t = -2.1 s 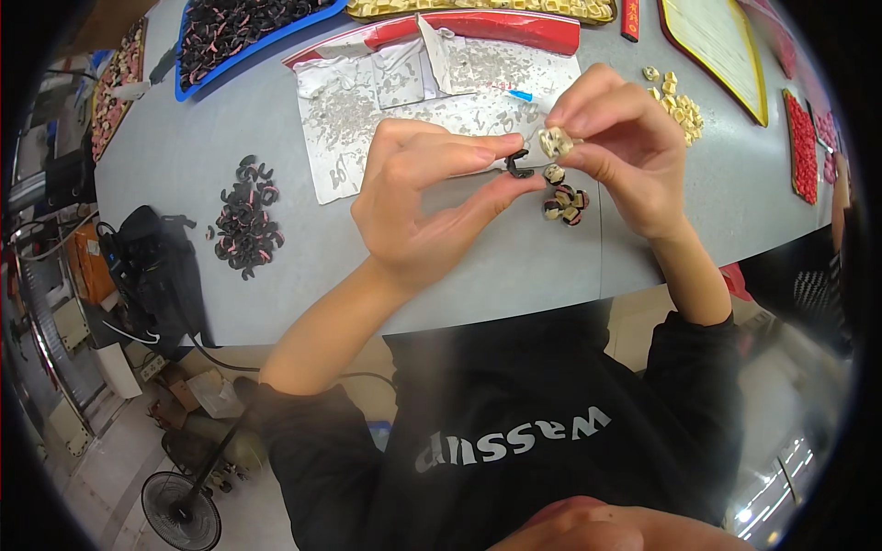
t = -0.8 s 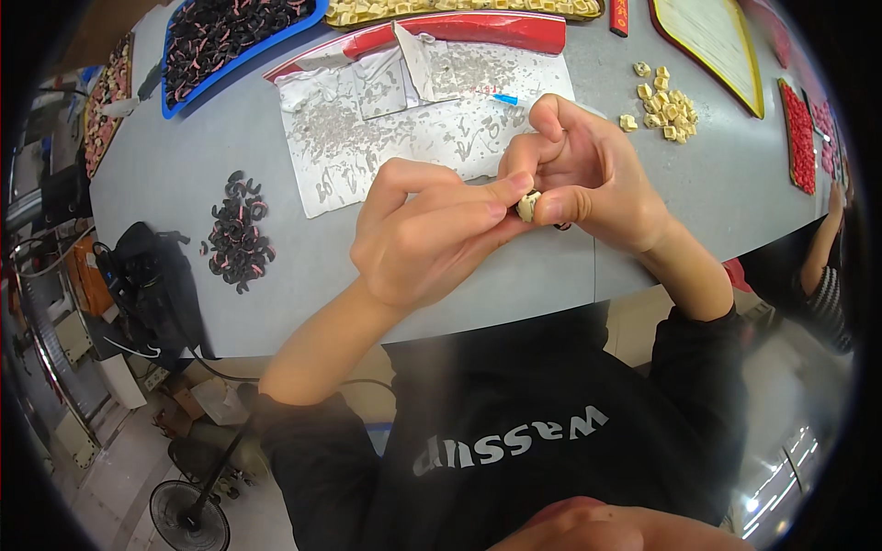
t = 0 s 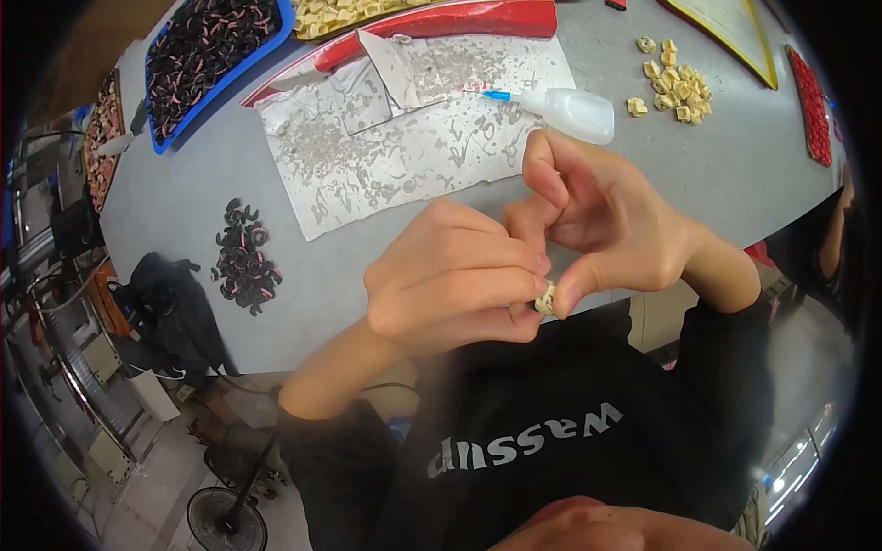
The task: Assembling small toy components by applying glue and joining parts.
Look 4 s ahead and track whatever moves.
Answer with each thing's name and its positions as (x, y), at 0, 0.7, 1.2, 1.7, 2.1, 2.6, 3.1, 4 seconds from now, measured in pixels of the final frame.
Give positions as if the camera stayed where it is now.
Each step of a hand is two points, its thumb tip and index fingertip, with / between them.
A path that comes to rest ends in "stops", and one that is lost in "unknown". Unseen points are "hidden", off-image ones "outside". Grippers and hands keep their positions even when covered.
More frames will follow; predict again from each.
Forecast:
glue bottle with blue nozzle: (572, 112) (572, 112) (572, 112) (572, 112) (588, 104) (603, 34) (666, 19) (643, 64)
black curved toy piece: (537, 299) (537, 313) (537, 311) (530, 200) (548, 221) stops
cream toy block: (547, 298) (547, 310) (548, 309) (540, 198) (553, 219) stops
black curved toy piece: hidden hidden hidden hidden hidden (229, 193) (286, 185) (501, 182)
left hand: (537, 291)/(538, 282) (549, 328)/(527, 301) (551, 320)/(532, 297) (513, 213)/(532, 186) (242, 196)/(221, 179) (242, 187)/(234, 180) (367, 147)/(361, 117) (520, 216)/(516, 151)
right hand: (558, 332)/(563, 196) (559, 346)/(569, 202) (560, 349)/(569, 200) (608, 120)/(612, 65) (595, 113)/(599, 73) (583, 55)/(591, 13) (681, 10)/outside outside/(581, 8)

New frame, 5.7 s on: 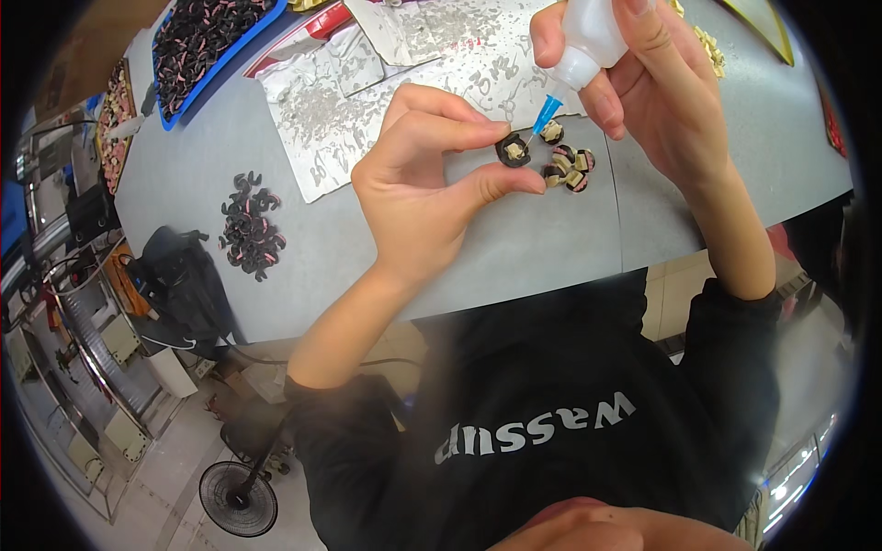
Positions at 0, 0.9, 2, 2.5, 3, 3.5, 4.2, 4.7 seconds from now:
glue bottle with blue nozzle: (590, 36) (587, 43) (592, 40) (601, 38) (586, 46) (575, 53) stops
black curved toy piece: (504, 152) hidden (505, 149) (501, 149) (494, 163) (477, 152) (485, 134) (485, 138)

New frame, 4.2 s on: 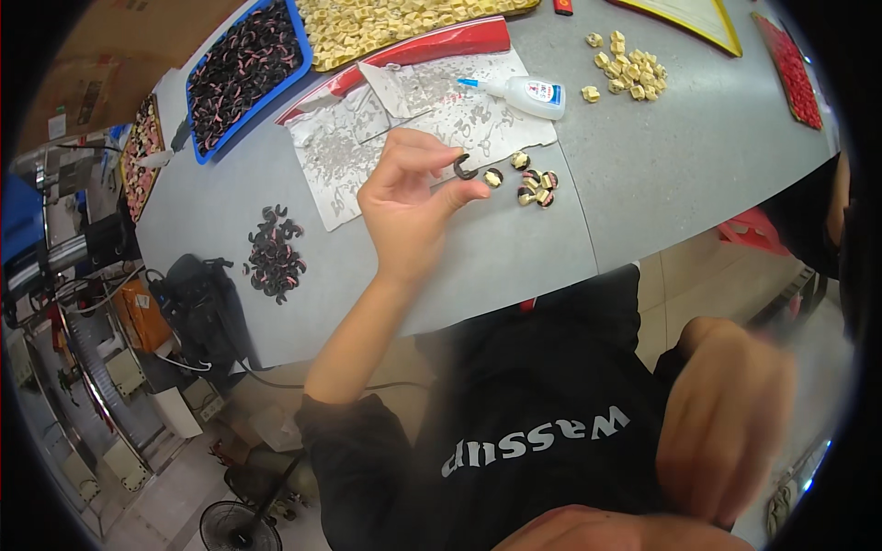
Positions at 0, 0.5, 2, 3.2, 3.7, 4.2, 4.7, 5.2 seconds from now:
black curved toy piece: (460, 168) (461, 172) (487, 201) (528, 288) (528, 295) (528, 296) (499, 234) (517, 258)
cream toy block: (590, 94) (580, 84) (489, 209) (535, 289) (535, 293) (534, 295) (509, 233) (527, 255)
left hand: (490, 194)/(455, 156) (487, 197)/(457, 160) (502, 223)/(482, 195) (531, 276)/(515, 272) (535, 293)/(525, 275) (530, 286)/(525, 277) (517, 271)/(505, 215) (528, 281)/(521, 225)
right hand: (755, 483)/(730, 524) (584, 96)/(584, 76) (505, 210)/(515, 169) (538, 302)/(555, 212) (545, 316)/(558, 204) (543, 318)/(558, 210) (541, 248)/(536, 183) (543, 269)/(517, 247)

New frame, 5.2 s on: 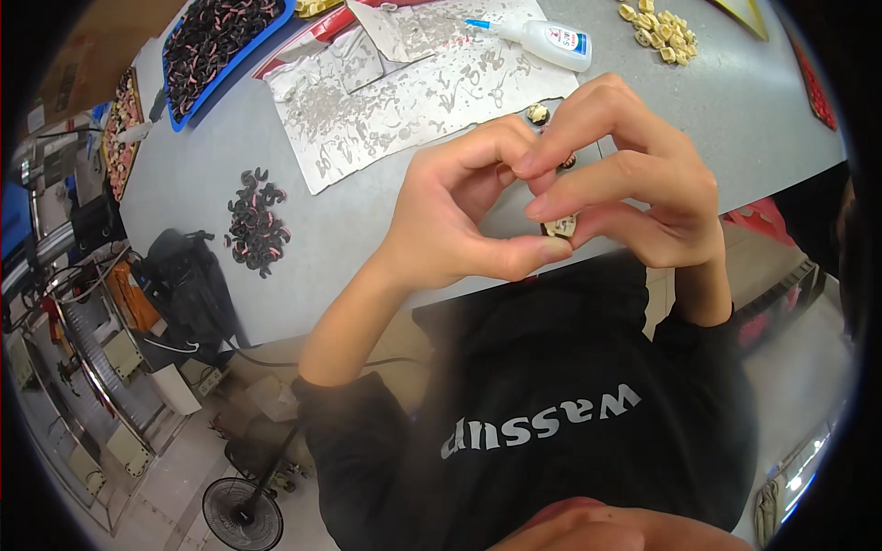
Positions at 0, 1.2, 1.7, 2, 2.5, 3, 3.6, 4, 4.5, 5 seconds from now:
black curved toy piece: (546, 227) (588, 197) (588, 189) (581, 197) (572, 198) (574, 205) (568, 181) (540, 182) (556, 162) (565, 174)
cream toy block: (560, 225) (601, 191) (600, 183) (594, 193) (586, 195) (589, 204) (581, 178) (552, 181) (567, 163) (574, 167)
left hand: (555, 256)/(552, 187) (573, 246)/(566, 198) (549, 213)/(542, 195) (551, 217)/(541, 210) (547, 214)/(570, 222) (553, 230)/(566, 228) (555, 216)/(556, 156) (542, 212)/(546, 163) (555, 206)/(549, 142) (547, 194)/(552, 149)
right hand: (576, 243)/(550, 213) (615, 221)/(579, 167) (612, 220)/(579, 158) (610, 229)/(572, 165) (601, 227)/(558, 187) (594, 226)/(562, 194) (577, 186)/(569, 141) (543, 192)/(538, 150) (561, 181)/(549, 125) (586, 194)/(543, 148)

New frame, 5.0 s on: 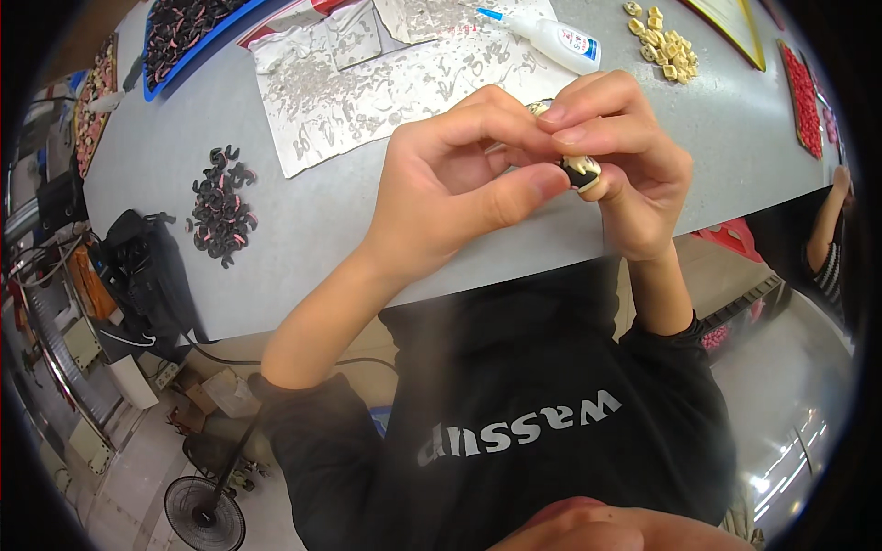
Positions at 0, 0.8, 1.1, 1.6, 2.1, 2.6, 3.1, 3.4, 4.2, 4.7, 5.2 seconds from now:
glue bottle with blue nozzle: (564, 44) (564, 44) (564, 44) (564, 44) (564, 44) (564, 44) (558, 39) (586, 24) outside outside outside
black curved toy piece: (576, 175) (580, 176) (575, 176) (548, 157) (571, 196) (534, 158) hidden hidden hidden hidden hidden
cream toy block: (586, 169) (591, 173) (589, 172) (563, 156) (580, 192) (545, 155) hidden hidden hidden hidden hidden
left hand: (553, 194)/(565, 148) (559, 218)/(572, 158) (555, 219)/(567, 157) (537, 194)/(552, 134) (530, 190)/(561, 168) (519, 168)/(531, 149) (446, 74)/(438, 67) (201, 110)/(197, 106) (203, 206)/(203, 194) (198, 215)/(194, 203) (205, 237)/(188, 222)
right hand: (600, 198)/(555, 146) (586, 204)/(570, 144) (589, 196)/(565, 149) (574, 177)/(578, 112) (586, 211)/(601, 152) (669, 110)/(678, 72) (553, 65)/(562, 27) (584, 50)/(603, 9) outside outside outside

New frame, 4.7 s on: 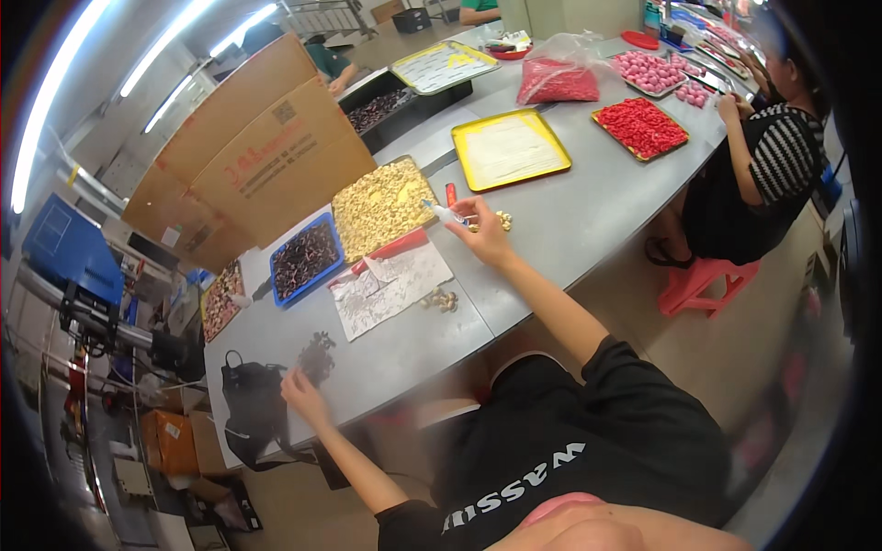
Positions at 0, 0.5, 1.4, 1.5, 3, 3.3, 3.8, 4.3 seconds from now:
glue bottle with blue nozzle: (449, 216) (451, 208) (444, 219) (444, 218) (463, 221) (459, 220) (422, 202) (420, 229)
black curved toy piece: hidden hidden (311, 392) (313, 389) (322, 400) (351, 379) (397, 286) (411, 293)
left hand: (298, 374)/(296, 370) (299, 391)/(290, 380) (318, 392)/(311, 389) (317, 392)/(310, 389) (327, 401)/(319, 396) (352, 382)/(347, 377) (401, 295)/(395, 286) (419, 297)/(397, 286)
right hand: (448, 225)/(457, 206) (456, 218)/(463, 207) (452, 230)/(459, 213) (453, 230)/(459, 212) (470, 215)/(473, 211) (471, 205)/(468, 209) (427, 184)/(422, 195) (432, 211)/(420, 229)

